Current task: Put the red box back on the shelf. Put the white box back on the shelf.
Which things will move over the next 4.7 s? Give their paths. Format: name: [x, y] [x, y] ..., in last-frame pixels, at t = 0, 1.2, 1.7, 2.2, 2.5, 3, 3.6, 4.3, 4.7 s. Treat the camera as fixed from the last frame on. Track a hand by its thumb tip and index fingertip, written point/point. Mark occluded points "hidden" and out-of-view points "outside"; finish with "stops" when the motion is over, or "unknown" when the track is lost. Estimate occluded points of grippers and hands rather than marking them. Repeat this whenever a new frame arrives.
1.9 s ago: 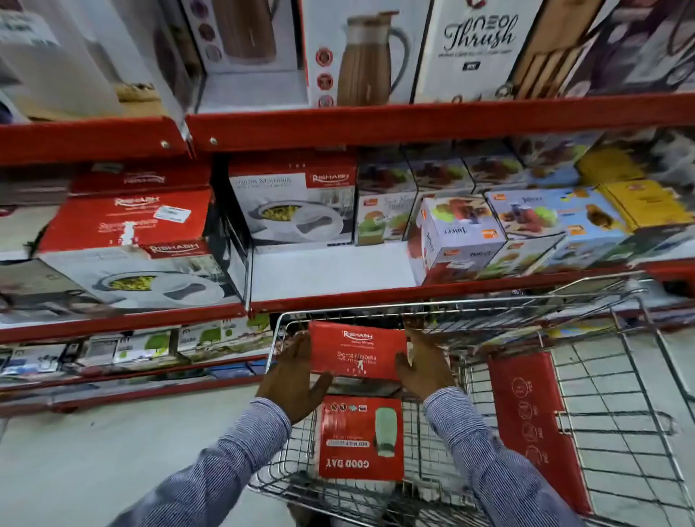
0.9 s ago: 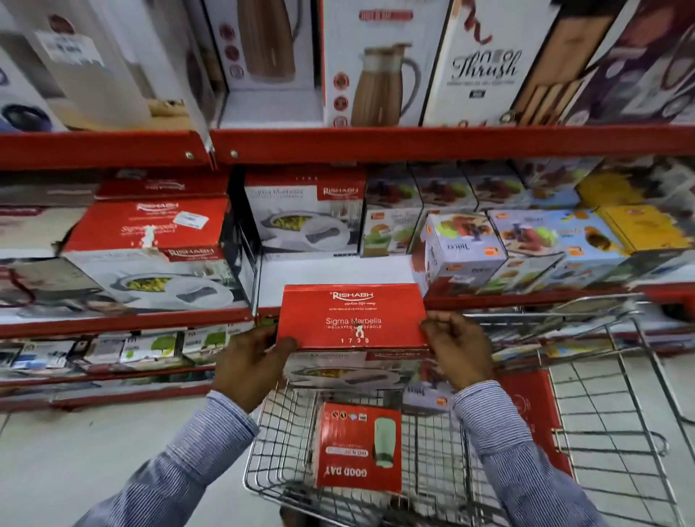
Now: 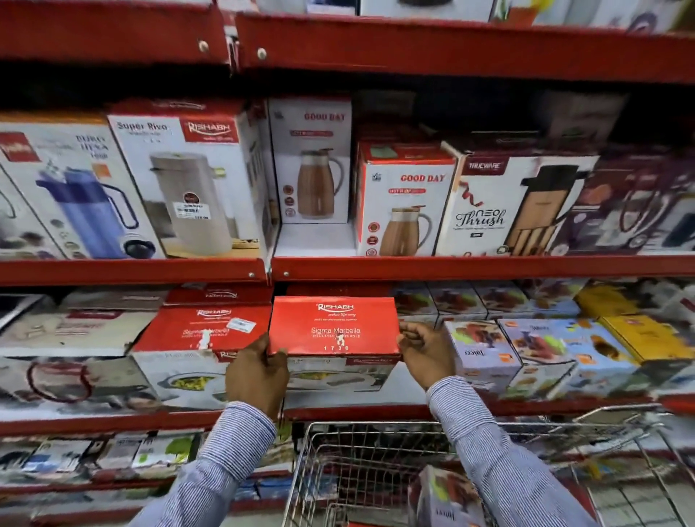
small white juicer box: [445, 502] [445, 502] [445, 502] [462, 501] [471, 480] [453, 403] [428, 365] [420, 359] [418, 353]
left hand: [280, 351]/[278, 337] [388, 438]/[371, 384] [443, 499]/[424, 461] [460, 492]/[453, 506] [458, 460]/[452, 481] [432, 410]/[434, 391] [411, 392]/[405, 361] [408, 381]/[402, 355] [419, 391]/[407, 357]
right hand: [400, 338]/[396, 327] [425, 421]/[438, 381] [477, 509]/[489, 474] [483, 509]/[475, 513] [499, 476]/[490, 477] [492, 399]/[489, 387] [468, 378]/[462, 361] [461, 373]/[456, 352] [453, 390]/[452, 355]

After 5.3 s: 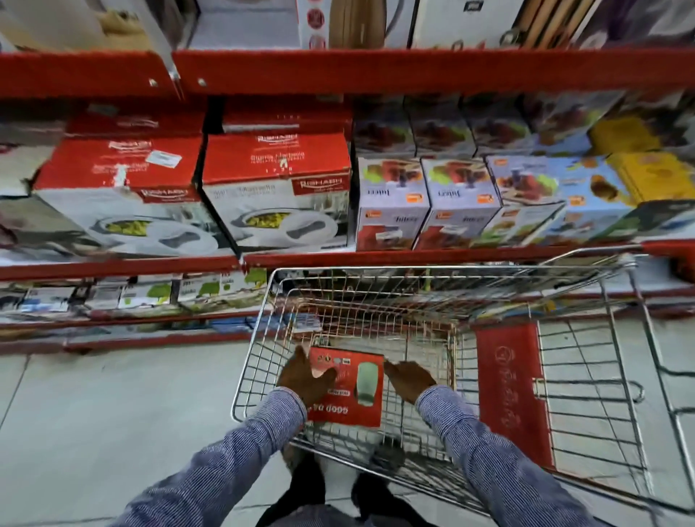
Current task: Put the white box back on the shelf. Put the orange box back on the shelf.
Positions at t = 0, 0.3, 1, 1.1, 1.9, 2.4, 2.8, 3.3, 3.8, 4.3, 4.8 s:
orange-topped Good Day flask box: [345, 387] [342, 380] [320, 247] [296, 195] outside outside outside outside outside outside outside
left hand: [337, 372]/[305, 353] [328, 367]/[324, 378] [248, 203]/[250, 186] [199, 144]/[212, 126] unknown
right hand: [384, 360]/[392, 388] [374, 364]/[371, 386] [411, 175]/[407, 161] [402, 112]/[398, 92] unknown

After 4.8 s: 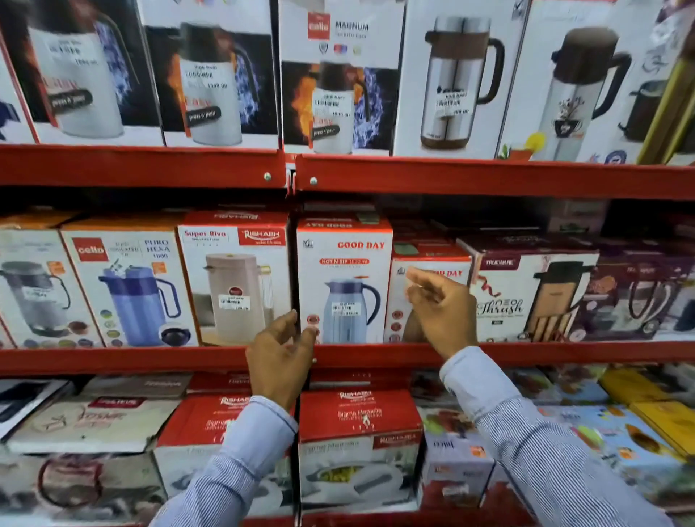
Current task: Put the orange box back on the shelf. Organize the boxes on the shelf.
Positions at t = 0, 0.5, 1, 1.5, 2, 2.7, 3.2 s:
red and white Rishabh casserole box: [358, 446] [359, 448] [361, 450] [367, 452] [370, 453] [391, 441] [391, 441]
small white juicer box: [454, 456] [454, 456] [454, 456] [454, 456] [454, 456] [453, 455] [437, 454]
left hand: [311, 328]/[297, 314] [311, 456]/[306, 451] [319, 465]/[300, 438] [318, 462]/[305, 440] [320, 465]/[307, 445] [453, 518]/[452, 512] [458, 508]/[443, 490]
right hand: [412, 286]/[411, 272] [421, 432]/[422, 416] [418, 448]/[411, 427] [431, 457]/[413, 438] [430, 458]/[415, 435] [482, 461]/[473, 411] [471, 474]/[448, 406]

